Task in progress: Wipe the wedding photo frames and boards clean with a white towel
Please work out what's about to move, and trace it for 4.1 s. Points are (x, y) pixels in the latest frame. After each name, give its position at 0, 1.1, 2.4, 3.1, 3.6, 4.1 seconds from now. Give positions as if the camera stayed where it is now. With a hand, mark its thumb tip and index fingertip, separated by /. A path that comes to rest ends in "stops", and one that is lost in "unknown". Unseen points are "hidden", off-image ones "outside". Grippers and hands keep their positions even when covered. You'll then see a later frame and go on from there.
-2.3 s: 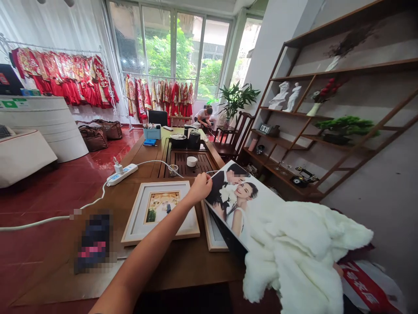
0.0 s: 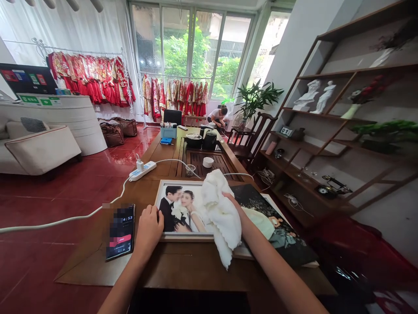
white towel: (219, 212) (202, 201) (213, 230) (204, 218) (214, 208) (211, 208)
left hand: (160, 213)/(160, 217) (172, 206)/(173, 196) stops
right hand: (220, 194)/(212, 198) (186, 202)/(187, 187) (196, 230)/(189, 216) (191, 218)/(187, 206) (199, 202)/(197, 192) (199, 201)/(199, 190)

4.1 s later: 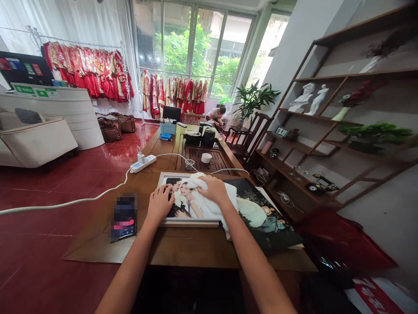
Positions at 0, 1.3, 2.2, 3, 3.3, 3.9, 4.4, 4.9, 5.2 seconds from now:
white towel: (210, 196) (203, 207) (201, 216) (200, 215) (210, 201) (203, 203) (205, 192) (200, 187) (200, 187)
right hand: (199, 190)/(199, 180) (188, 207)/(184, 196) (186, 217)/(181, 205) (182, 217)/(177, 205) (196, 197)/(194, 187) (190, 206)/(184, 195) (192, 192)/(188, 184) (188, 186)/(184, 178) (186, 187)/(181, 179)

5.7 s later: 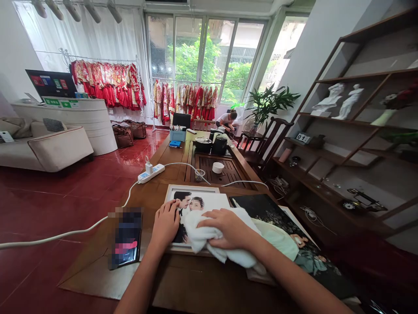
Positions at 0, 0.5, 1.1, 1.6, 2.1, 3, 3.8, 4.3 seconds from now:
white towel: (222, 235) (236, 216) (246, 244) (234, 210) (236, 248) (222, 211) (220, 206) (215, 238)
right hand: (212, 242)/(199, 230) (220, 209)/(214, 198) (228, 237)/(217, 222) (218, 202)/(214, 193) (222, 255)/(208, 238) (207, 211)/(201, 202) (206, 202)/(201, 193) (203, 250)/(190, 235)

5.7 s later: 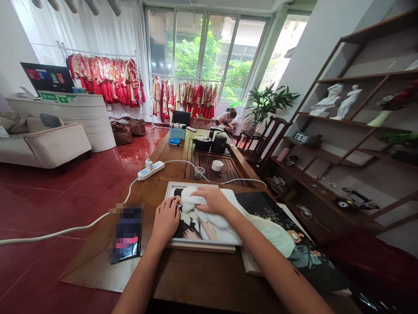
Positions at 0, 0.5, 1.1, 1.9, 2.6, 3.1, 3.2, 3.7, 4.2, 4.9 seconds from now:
white towel: (210, 208) (207, 204) (214, 229) (221, 219) (231, 205) (233, 220) (239, 231) (237, 225) (227, 202) (222, 225)
right hand: (198, 206)/(191, 197) (192, 205)/(186, 196) (201, 236)/(190, 224) (206, 220)/(198, 209) (215, 202)/(210, 192) (218, 214)/(211, 203) (221, 226)/(213, 213) (221, 218)/(213, 207) (213, 196)/(208, 188) (209, 227)/(200, 215)

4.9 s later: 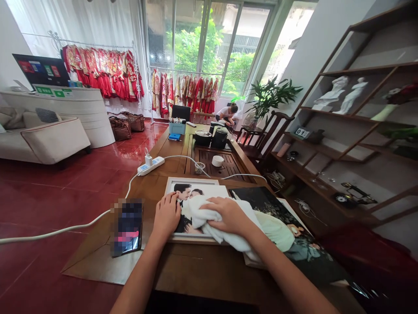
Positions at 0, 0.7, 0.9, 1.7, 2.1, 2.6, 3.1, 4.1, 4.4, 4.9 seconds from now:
white towel: (223, 220) (212, 206) (214, 226) (208, 197) (220, 228) (231, 198) (243, 233) (234, 206) (245, 235) (236, 214)
right hand: (210, 222)/(201, 210) (199, 207)/(191, 197) (203, 235)/(192, 222) (194, 195)/(188, 186) (208, 235)/(197, 223) (218, 192)/(212, 183) (225, 230)/(215, 215) (220, 199)/(215, 189) (228, 226)/(220, 211) (220, 208)/(214, 197)

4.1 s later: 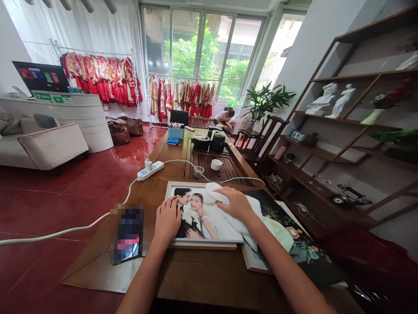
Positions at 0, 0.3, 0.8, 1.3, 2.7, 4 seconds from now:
white towel: (234, 209) (245, 239) (236, 218) (223, 205) (215, 219) (216, 226)
right hand: (220, 203)/(215, 193) (228, 230)/(220, 215) (220, 212)/(213, 201) (209, 201)/(204, 192) (202, 226)/(193, 214) (203, 234)/(193, 222)

